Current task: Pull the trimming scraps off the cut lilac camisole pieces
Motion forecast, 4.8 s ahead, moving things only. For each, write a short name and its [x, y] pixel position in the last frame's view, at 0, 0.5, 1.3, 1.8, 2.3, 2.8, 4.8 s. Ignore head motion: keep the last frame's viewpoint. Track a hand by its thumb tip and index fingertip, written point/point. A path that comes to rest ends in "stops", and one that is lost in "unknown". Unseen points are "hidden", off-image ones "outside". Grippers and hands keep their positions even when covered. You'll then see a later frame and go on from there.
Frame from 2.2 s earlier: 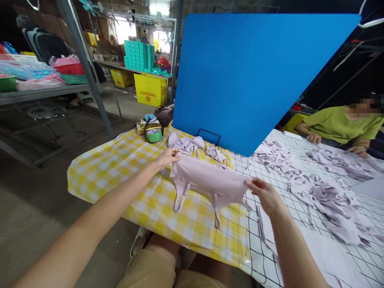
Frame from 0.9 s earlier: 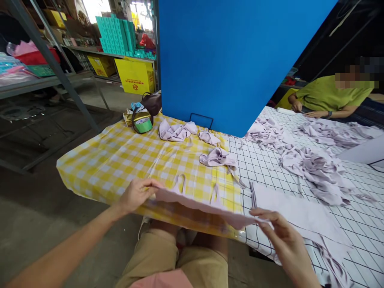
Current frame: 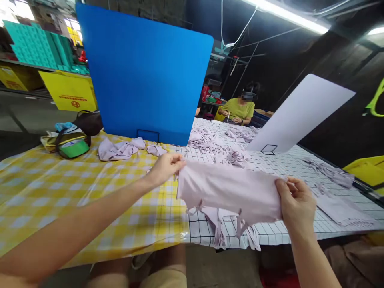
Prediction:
lilac camisole: [229, 192] [226, 196] [215, 189] [213, 194] stops
lilac camisole: hidden hidden hidden [199, 137] [182, 155] [142, 150] [180, 179]
left hand: [189, 164]/[186, 168] [199, 186]/[201, 190] [200, 198]/[204, 195] unknown
right hand: [276, 180]/[280, 182] [250, 187]/[252, 191] [225, 172]/[223, 173] [194, 140]/[196, 146] [201, 140]/[195, 140] [174, 123]/[167, 125] [186, 173]/[185, 174]

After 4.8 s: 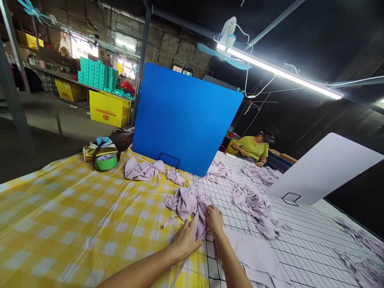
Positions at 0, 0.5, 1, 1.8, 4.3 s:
lilac camisole: [199, 216] [194, 225] [150, 238] [158, 244] [173, 220]
left hand: [200, 243]/[195, 221] [197, 237]/[201, 225] [143, 210]/[142, 213] [135, 248]/[139, 246] unknown
right hand: [205, 210]/[205, 211] [231, 197]/[229, 207] [194, 207]/[199, 213] [175, 272]/[178, 281] [214, 217]/[214, 226]

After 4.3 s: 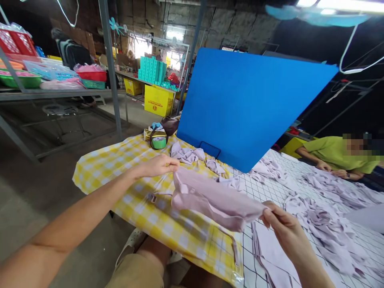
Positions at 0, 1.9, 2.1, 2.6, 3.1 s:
lilac camisole: [215, 200] [260, 215] [221, 212] [194, 216] [192, 213]
right hand: [262, 210]/[261, 219] outside/[364, 222] [277, 199]/[275, 209] [224, 210]/[227, 213] [218, 205]/[211, 200]

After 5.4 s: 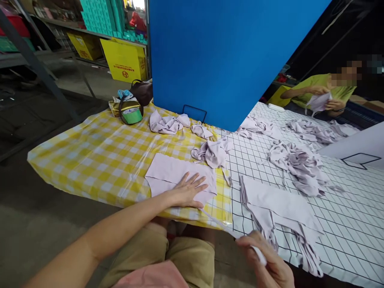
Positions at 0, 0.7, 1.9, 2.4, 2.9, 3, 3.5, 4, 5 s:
right hand: [250, 247]/[242, 246] [216, 200]/[213, 210] [202, 184]/[202, 188] [201, 182]/[199, 187] [202, 181]/[199, 185] [201, 181]/[197, 184] [209, 222]/[211, 220] [171, 241]/[171, 235] [167, 248]/[162, 239]

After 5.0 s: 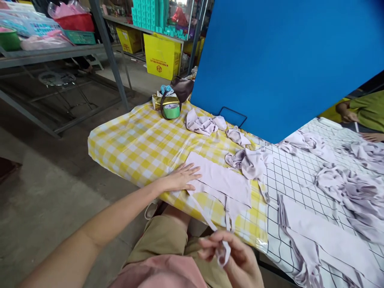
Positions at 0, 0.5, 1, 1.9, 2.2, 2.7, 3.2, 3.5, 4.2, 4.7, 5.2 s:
lilac camisole: [217, 182] [218, 178] [219, 179] [219, 178] [218, 177] [218, 177] [219, 176] [219, 178] [219, 182] [216, 181] [227, 175]
left hand: [194, 190]/[202, 177] [211, 201]/[212, 196] [205, 193]/[204, 197] [200, 182]/[202, 184] [202, 179]/[201, 180] [202, 177]/[202, 178] [202, 176]/[201, 178] [202, 176]/[201, 178] [197, 175]/[200, 180] [195, 157]/[191, 152] [204, 148]/[200, 147]
right hand: [221, 252]/[211, 241] [210, 200]/[209, 218] [207, 201]/[210, 220] [210, 186]/[205, 189] [210, 178]/[206, 183] [213, 179]/[207, 182] [211, 176]/[205, 179] [208, 176]/[203, 177] [185, 229]/[188, 216] [251, 186]/[252, 187] [262, 182]/[259, 180]

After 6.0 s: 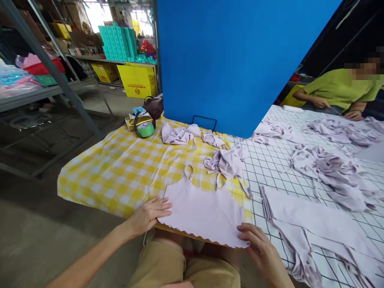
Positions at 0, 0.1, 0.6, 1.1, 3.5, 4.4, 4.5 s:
lilac camisole: [203, 213] [202, 213] [239, 233] [375, 268] [298, 209] stops
lilac camisole: hidden hidden hidden hidden [333, 157] [177, 193] [175, 194]
left hand: [153, 217]/[172, 216] [152, 218]/[171, 215] [176, 208]/[187, 209] [285, 214]/[273, 217] [237, 206]/[237, 179] [176, 175]/[175, 182] [174, 174]/[173, 181]
right hand: [246, 242]/[238, 241] [246, 243]/[238, 242] [314, 251]/[310, 250] outside outside/[366, 102] [194, 183]/[194, 184] [195, 182]/[194, 185]

